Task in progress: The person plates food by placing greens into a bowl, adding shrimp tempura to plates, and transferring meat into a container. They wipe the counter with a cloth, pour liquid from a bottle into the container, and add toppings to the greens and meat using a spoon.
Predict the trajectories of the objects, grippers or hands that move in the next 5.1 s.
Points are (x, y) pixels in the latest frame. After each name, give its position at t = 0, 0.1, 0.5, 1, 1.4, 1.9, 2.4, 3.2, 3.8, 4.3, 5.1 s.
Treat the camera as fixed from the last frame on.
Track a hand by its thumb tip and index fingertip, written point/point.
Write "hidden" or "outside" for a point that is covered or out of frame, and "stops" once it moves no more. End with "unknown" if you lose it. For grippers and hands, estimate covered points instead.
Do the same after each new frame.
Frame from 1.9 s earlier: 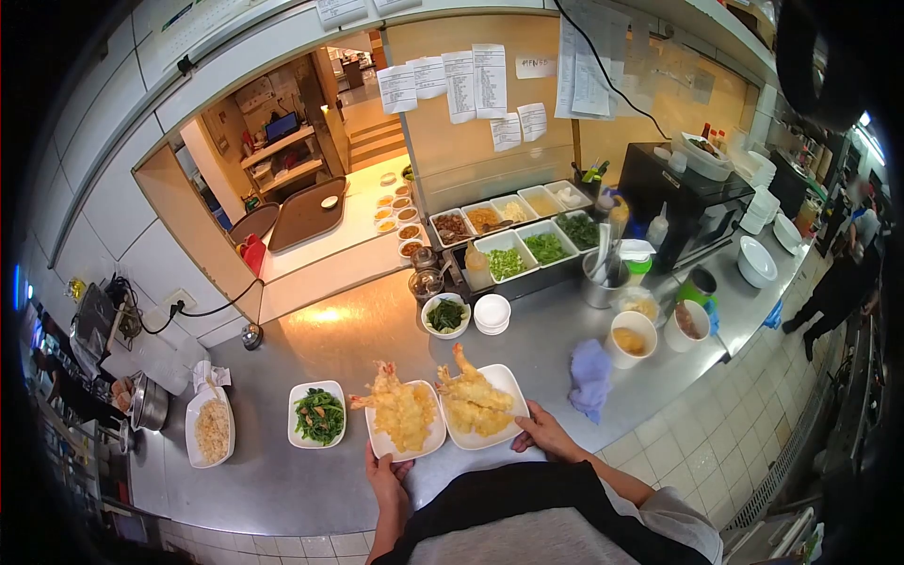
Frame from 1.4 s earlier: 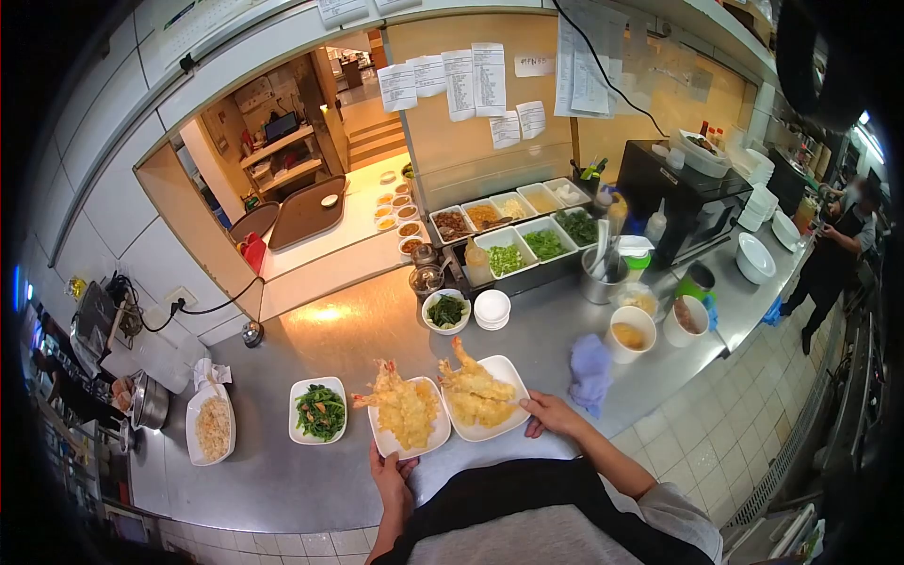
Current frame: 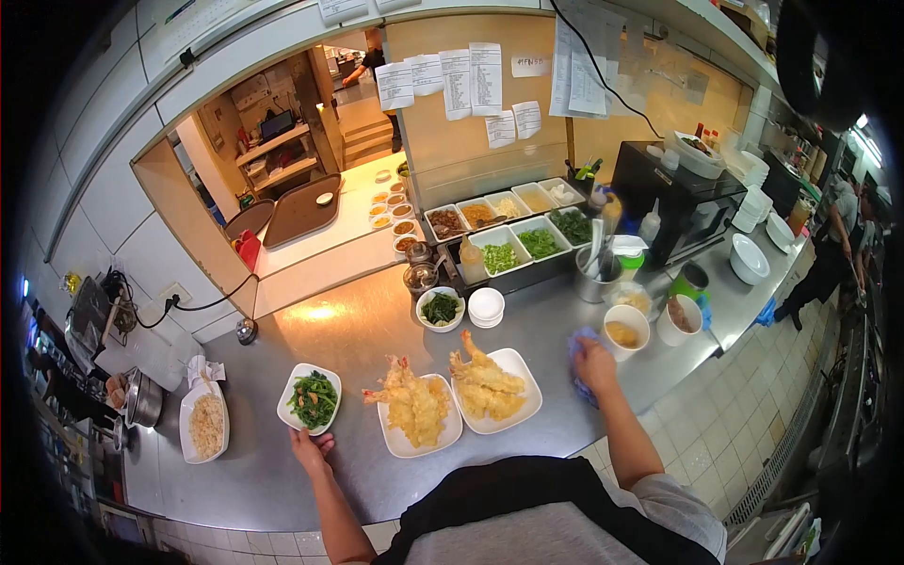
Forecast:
blue-purple cloth: (582, 357) (583, 357) (583, 352) (584, 335) (583, 334) (574, 344) (566, 320) (564, 312) stops
right hand: (581, 352)/(581, 340) (582, 352)/(583, 341) (584, 353)/(584, 344) (582, 348)/(584, 332) (583, 348)/(583, 332) (569, 362)/(565, 349) (562, 336)/(557, 324) stops

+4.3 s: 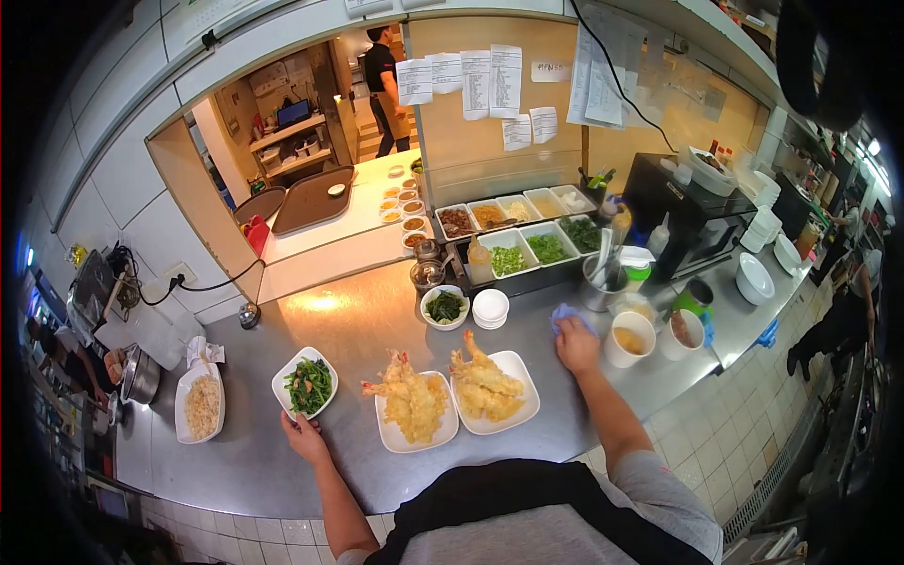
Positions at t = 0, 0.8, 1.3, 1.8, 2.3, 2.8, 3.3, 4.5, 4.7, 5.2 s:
square white dish of greens: (305, 384) (306, 384) (309, 389) (335, 435) (339, 439) stops
blue-purple cloth: (568, 318) (568, 318) (570, 312) (565, 311) (565, 307) (552, 329) (563, 307) (552, 322) stops
left hand: (298, 415)/(286, 410) (298, 414)/(286, 410) (298, 421)/(287, 413) (320, 465)/(309, 451) (318, 465)/(309, 455) (319, 471)/(310, 461) stops
right hand: (562, 336)/(560, 324) (563, 335)/(560, 323) (563, 328)/(561, 317) (564, 322)/(561, 311) (563, 321)/(563, 305) (542, 336)/(549, 328) (563, 317)/(561, 304) (543, 323)/(551, 319) stops

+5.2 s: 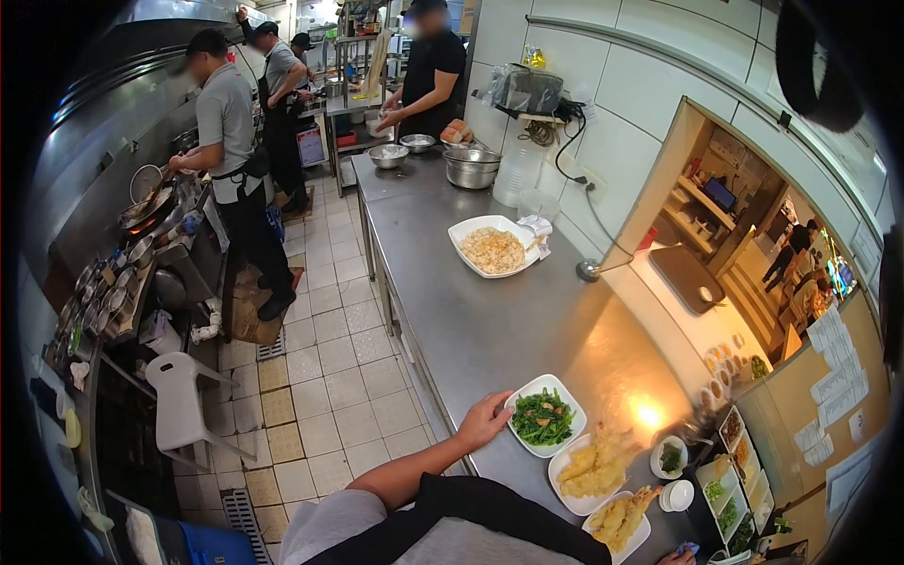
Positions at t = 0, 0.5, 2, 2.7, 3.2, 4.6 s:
left hand: (512, 410)/(511, 394) (512, 411)/(510, 393) (512, 411)/(513, 393) (510, 308)/(514, 262) (471, 225)/(443, 171) (469, 399)/(473, 392)

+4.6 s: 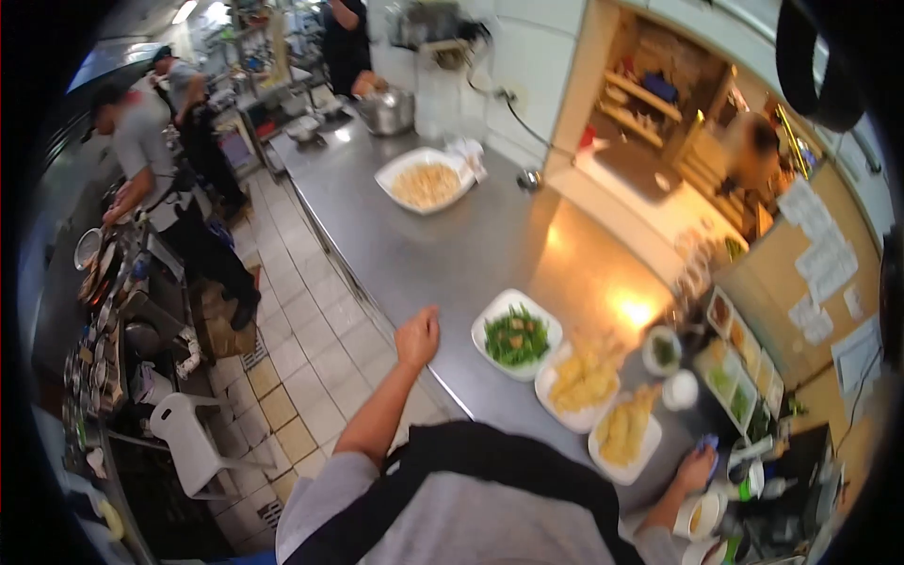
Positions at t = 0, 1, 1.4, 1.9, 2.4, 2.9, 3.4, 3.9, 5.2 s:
blue-purple cloth: (709, 446) (698, 493) (703, 485) (706, 491) (725, 513) (725, 513) (725, 513) (722, 496) (729, 494)
white paper cup of yellow food: (699, 516) (699, 516) (699, 516) (699, 516) (699, 516) (692, 520) (680, 530) (652, 510) (657, 510)
left hand: (436, 338)/(438, 330) (464, 346)/(457, 328) (466, 345)/(453, 325) (465, 341)/(452, 323) (465, 342)/(453, 324) (623, 472)/(632, 459) (684, 488)/(689, 476) (657, 497)/(662, 488) (674, 491)/(675, 486)
right hand: (700, 456)/(711, 447) (665, 491)/(669, 485) (672, 483)/(675, 475) (671, 490)/(679, 478) (686, 544)/(698, 538) (679, 545)/(686, 542) (661, 560)/(676, 551) (699, 496)/(699, 494) (676, 497)/(685, 491)

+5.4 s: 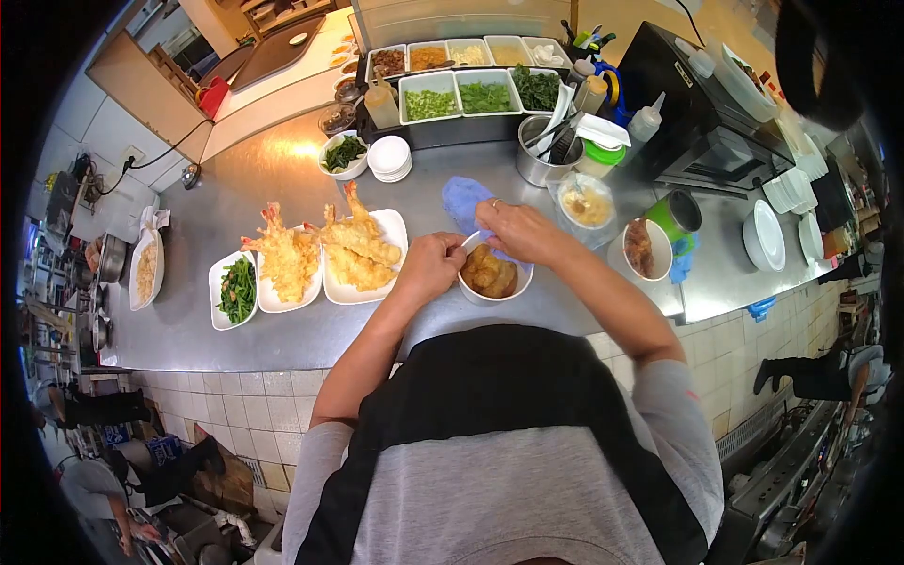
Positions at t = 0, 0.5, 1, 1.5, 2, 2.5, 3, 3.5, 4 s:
blue-purple cloth: (468, 201) (470, 203) (469, 203) (516, 209) (554, 239) (515, 216) (476, 203) stops
white paper cup of yellow food: (493, 270) (492, 269) (497, 271) (481, 260) (481, 263) (480, 252) (485, 250) (490, 255) (492, 256)
left hand: (463, 250)/(464, 242) (460, 246)/(461, 233) (466, 251)/(469, 243) (467, 254)/(451, 217) (502, 224)/(504, 199) (451, 230)/(456, 216) (455, 242)/(457, 234) (458, 233)/(467, 221) (465, 235)/(472, 222)
right hand: (490, 240)/(487, 223) (506, 243)/(497, 230) (493, 239)/(489, 232) (552, 214)/(557, 202) (582, 229)/(585, 216) (525, 206)/(526, 193) (500, 224)/(499, 221) (503, 233)/(499, 232) (503, 235)/(505, 231)

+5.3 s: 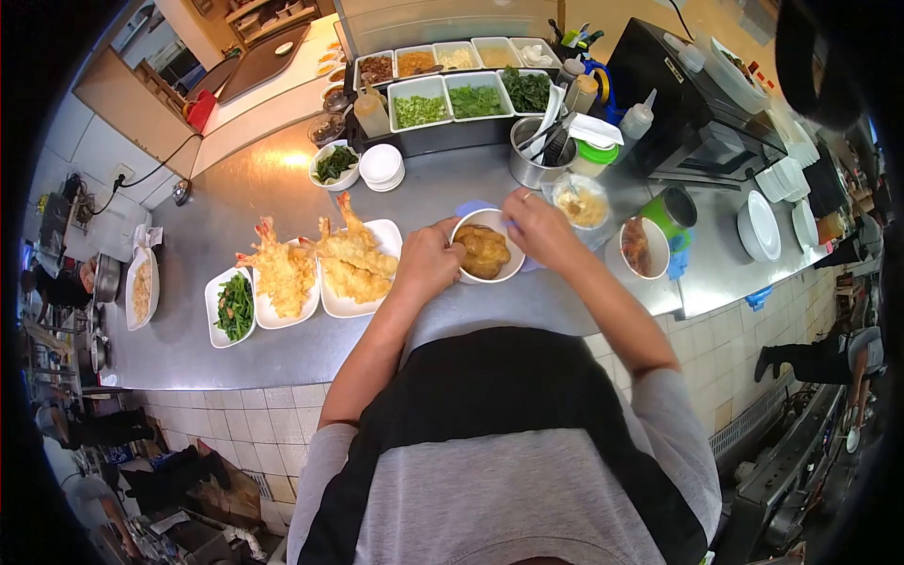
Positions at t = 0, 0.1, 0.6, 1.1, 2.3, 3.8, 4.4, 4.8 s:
blue-purple cloth: (518, 234) (526, 233) (506, 217) (517, 214) stops
white paper cup of yellow food: (486, 247) (481, 251) (488, 281) (455, 223) stops
white paper cup of brown meat: (640, 247) (640, 247) (640, 247) (641, 250) (498, 280) stops
left hand: (455, 249)/(461, 223) (453, 248)/(460, 226) (457, 263)/(476, 243) (428, 220)/(426, 192) (482, 313)/(461, 283) (471, 310)/(461, 277) stops
right hand: (513, 224)/(510, 216) (535, 213)/(536, 203) (488, 230)/(485, 225) (663, 238)/(664, 229) (563, 141)/(558, 136) (557, 265)/(535, 263) (556, 282)/(549, 279) (560, 275)/(555, 270)

